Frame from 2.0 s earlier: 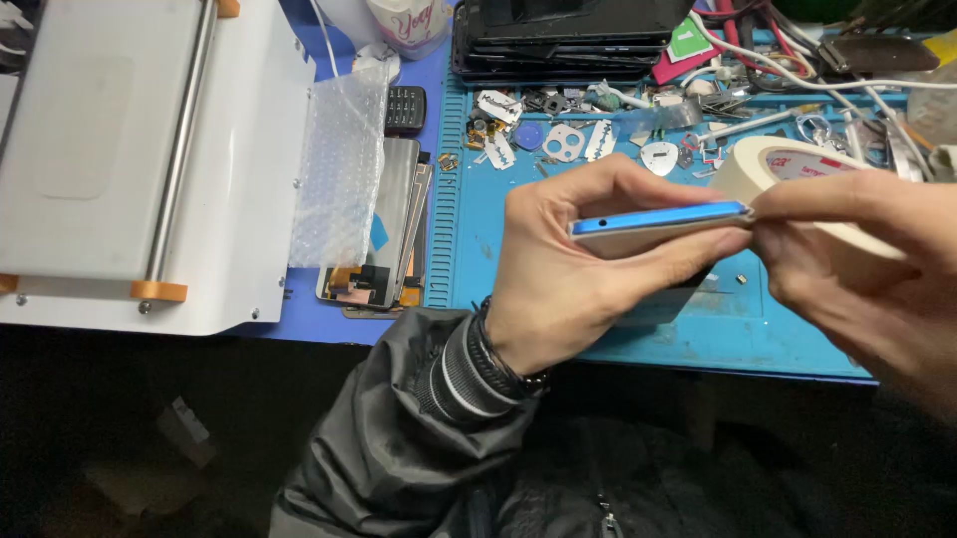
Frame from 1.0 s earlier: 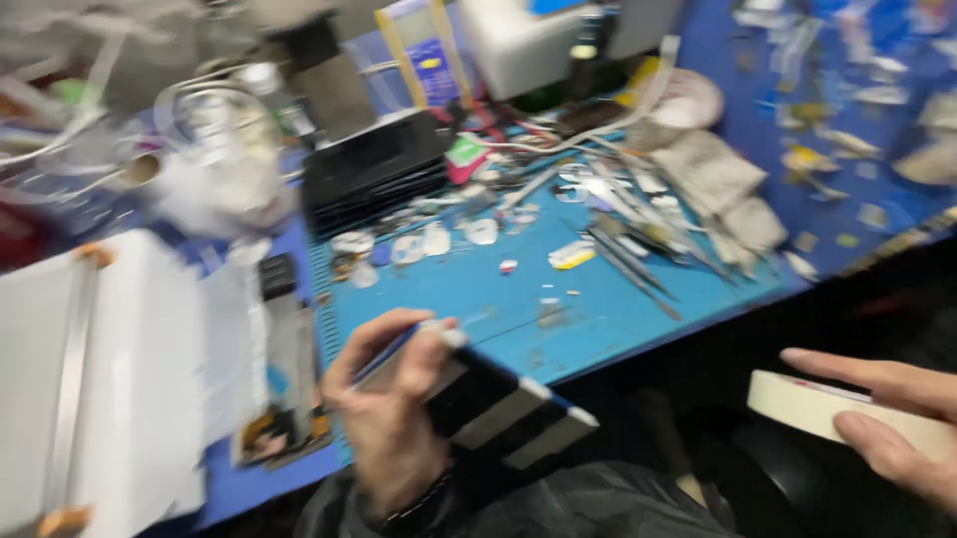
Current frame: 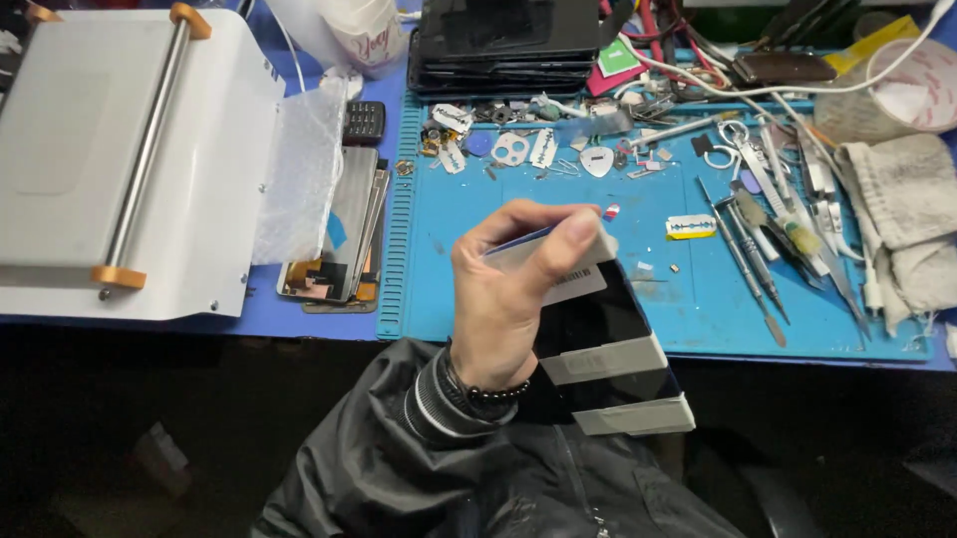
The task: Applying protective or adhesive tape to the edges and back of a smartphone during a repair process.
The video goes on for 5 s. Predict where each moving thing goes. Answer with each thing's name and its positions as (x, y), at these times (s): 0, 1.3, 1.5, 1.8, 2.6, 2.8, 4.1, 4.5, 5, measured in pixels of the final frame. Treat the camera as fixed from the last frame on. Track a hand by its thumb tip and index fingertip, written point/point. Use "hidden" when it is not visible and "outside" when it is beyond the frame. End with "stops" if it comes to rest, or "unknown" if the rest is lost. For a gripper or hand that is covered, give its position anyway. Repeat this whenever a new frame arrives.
blue smartphone with masking tape strips: (591, 329) (574, 377) (579, 372) (559, 316) (575, 339) (535, 308) (550, 325) (535, 311) (537, 318)
left hand: (583, 233)/(587, 221) (587, 284)/(570, 285) (601, 284)/(577, 282) (531, 225)/(526, 234) (564, 264)/(541, 266) (502, 227)/(488, 240) (526, 246)/(508, 254) (500, 231)/(488, 246) (505, 239)/(491, 249)

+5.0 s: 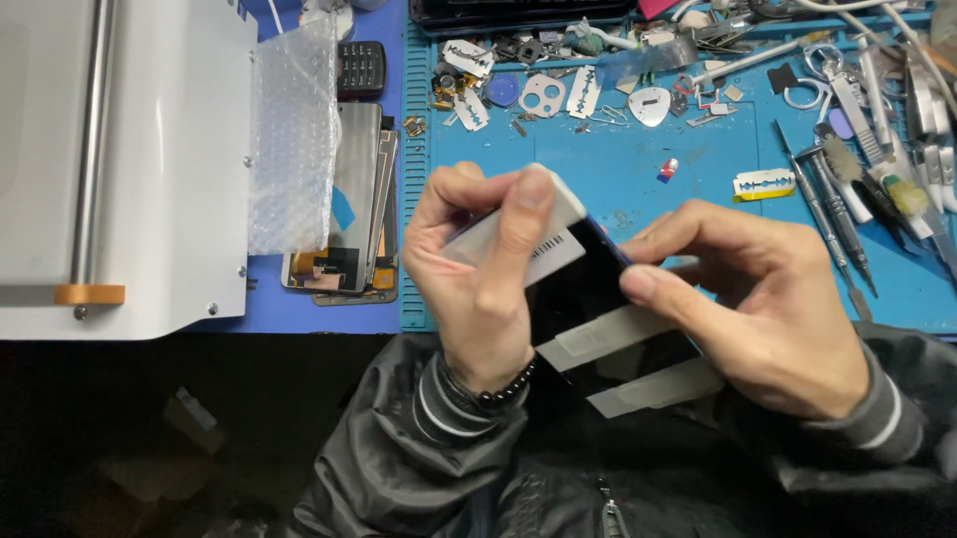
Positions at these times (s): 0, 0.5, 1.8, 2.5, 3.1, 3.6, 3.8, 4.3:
blue smartphone with masking tape strips: (586, 294) (586, 290) (589, 297) (569, 279) (565, 286) (592, 296) stops
left hand: (546, 199)/(526, 211) (544, 197)/(524, 210) (547, 196)/(526, 208) (512, 182)/(497, 197) (513, 193)/(485, 209) (543, 206)/(510, 222) (546, 213)/(506, 231) (542, 209)/(504, 229)
right hand: (636, 282)/(633, 279) (624, 269)/(636, 271) (614, 245)/(641, 273) (625, 277)/(621, 266) (662, 302)/(665, 299) (660, 288)/(672, 289) (664, 295)/(675, 299) (667, 295)/(678, 294)

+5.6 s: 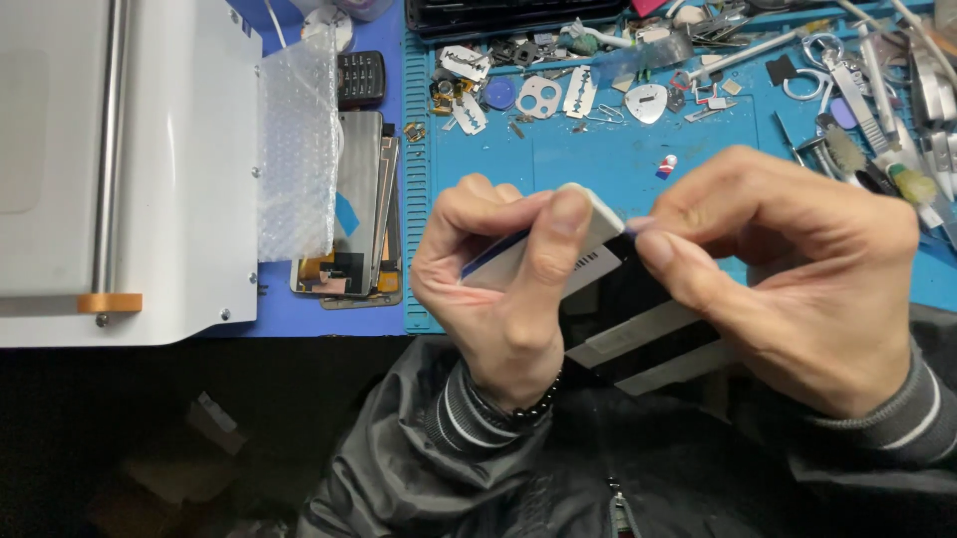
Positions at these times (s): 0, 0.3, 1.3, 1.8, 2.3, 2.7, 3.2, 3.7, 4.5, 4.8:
blue smartphone with masking tape strips: (598, 294) (608, 299) (586, 279) (565, 265) (568, 264) (563, 263) (545, 237) (511, 185) (527, 204) (540, 205)
left hand: (570, 211)/(535, 229) (581, 214)/(545, 232) (494, 163)/(494, 172) (467, 165)/(461, 169) (471, 158)/(466, 162) (453, 159)/(452, 167) (437, 147)/(428, 113) (573, 199)/(535, 149) (592, 213)/(554, 175) (602, 209)/(567, 173)
right hand: (650, 253)/(666, 256) (649, 246)/(661, 246) (661, 290)/(711, 332) (653, 278)/(695, 311) (652, 271)/(698, 306) (650, 276)/(690, 299) (662, 241)/(694, 259) (685, 279)/(695, 274) (677, 272)/(702, 268) (679, 262)/(700, 258)

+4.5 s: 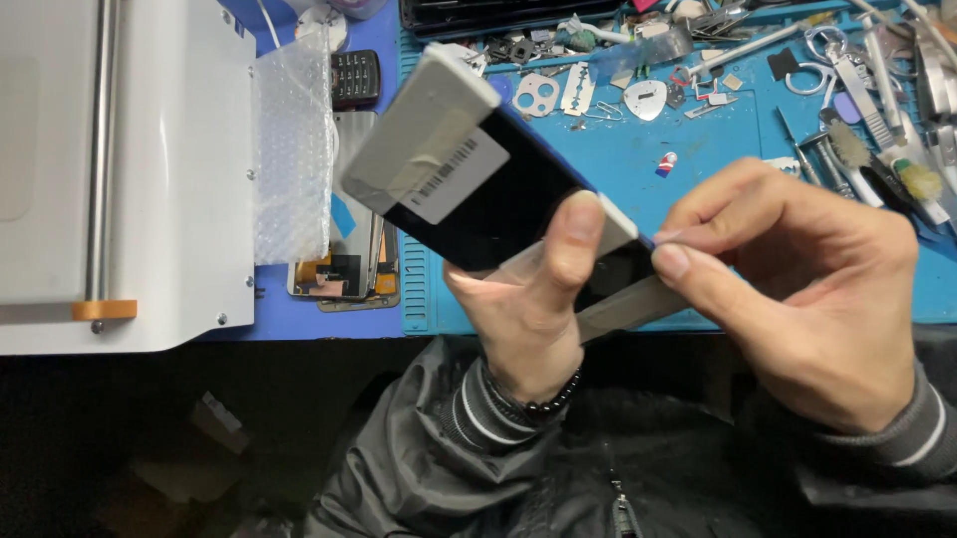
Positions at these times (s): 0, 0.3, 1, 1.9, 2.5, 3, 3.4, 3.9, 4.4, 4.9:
blue smartphone with masking tape strips: (516, 209) (529, 210) (501, 202) (582, 147) (517, 204) (561, 231) (522, 222) (526, 225) (559, 243) (569, 241)
left hand: (579, 217)/(541, 180) (589, 213)/(554, 178) (568, 208)/(531, 170) (555, 157)/(558, 103) (541, 189)/(496, 118) (580, 214)/(534, 156) (560, 212)/(507, 160) (555, 212)/(496, 154) (511, 181)/(488, 113) (523, 181)/(502, 108)
right hand: (668, 274)/(691, 269) (669, 264)/(690, 259) (666, 265)/(691, 265) (684, 272)/(750, 195) (694, 304)/(707, 300) (678, 279)/(705, 275) (681, 284)/(710, 289) (676, 280)/(706, 286) (728, 355)/(742, 325) (747, 362)/(740, 327)

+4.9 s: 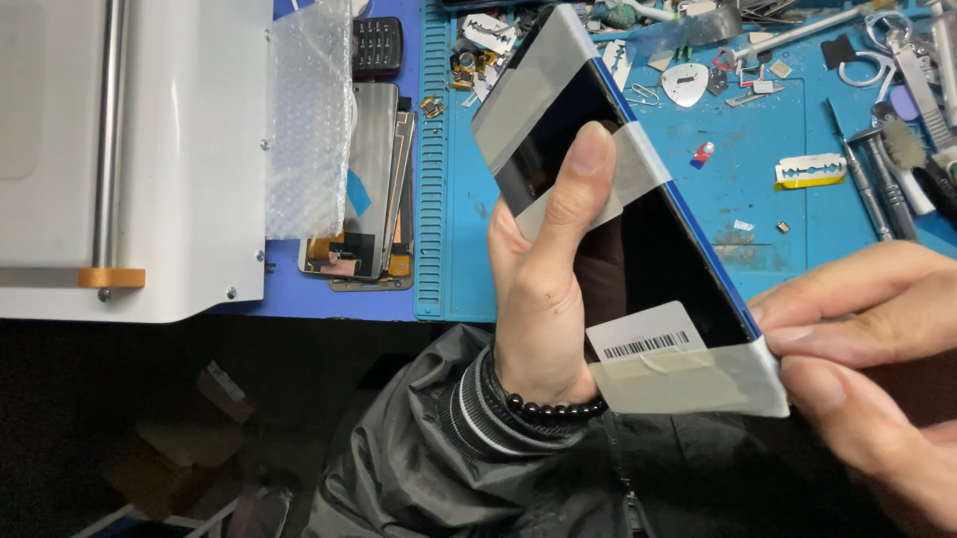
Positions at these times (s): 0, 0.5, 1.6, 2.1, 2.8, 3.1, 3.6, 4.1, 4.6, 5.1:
left hand: (590, 162)/(566, 78) (658, 216)/(604, 151) (668, 222)/(612, 155) (657, 207)/(608, 152) (653, 210)/(603, 160) (661, 214)/(623, 167) (662, 214)/(620, 166) (657, 214)/(611, 162) (663, 218)/(613, 161) (662, 220)/(607, 166)
right hand: (807, 375)/(805, 338) (761, 272)/(789, 270) (752, 262)/(792, 261) (726, 238)/(770, 251) (728, 256)/(771, 269) (733, 246)/(777, 258) (731, 247)/(774, 260) (734, 253)/(776, 267) (741, 259)/(781, 275) (740, 262)/(784, 278)

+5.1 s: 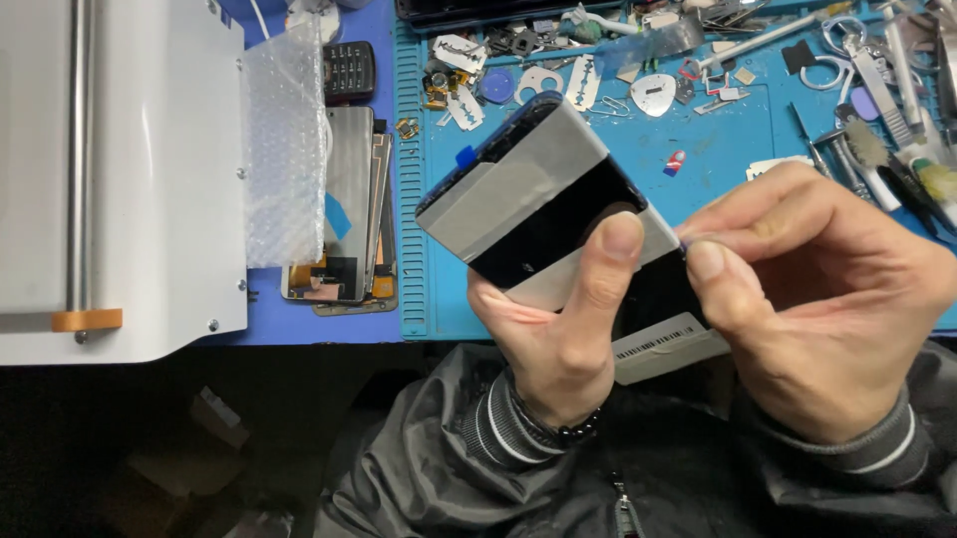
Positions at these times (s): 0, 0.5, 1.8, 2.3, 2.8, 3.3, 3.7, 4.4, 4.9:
blue smartphone with masking tape strips: (579, 244) (579, 248) (574, 235) (564, 232) (586, 252) (614, 294) (625, 301) (603, 284) (620, 288)
left hand: (613, 232)/(558, 182) (613, 236)/(562, 185) (600, 212)/(561, 169) (579, 202)/(554, 155) (575, 226)/(565, 174) (595, 218)/(562, 225) (609, 225)/(580, 227) (581, 209)/(552, 214) (598, 211)/(563, 225)
right hand: (699, 264)/(739, 278) (688, 257)/(727, 270) (688, 249)/(728, 260) (726, 184)/(699, 199) (678, 261)/(664, 188) (676, 279)/(673, 275) (660, 239)/(697, 265) (678, 265)/(705, 261) (666, 242)/(701, 257)

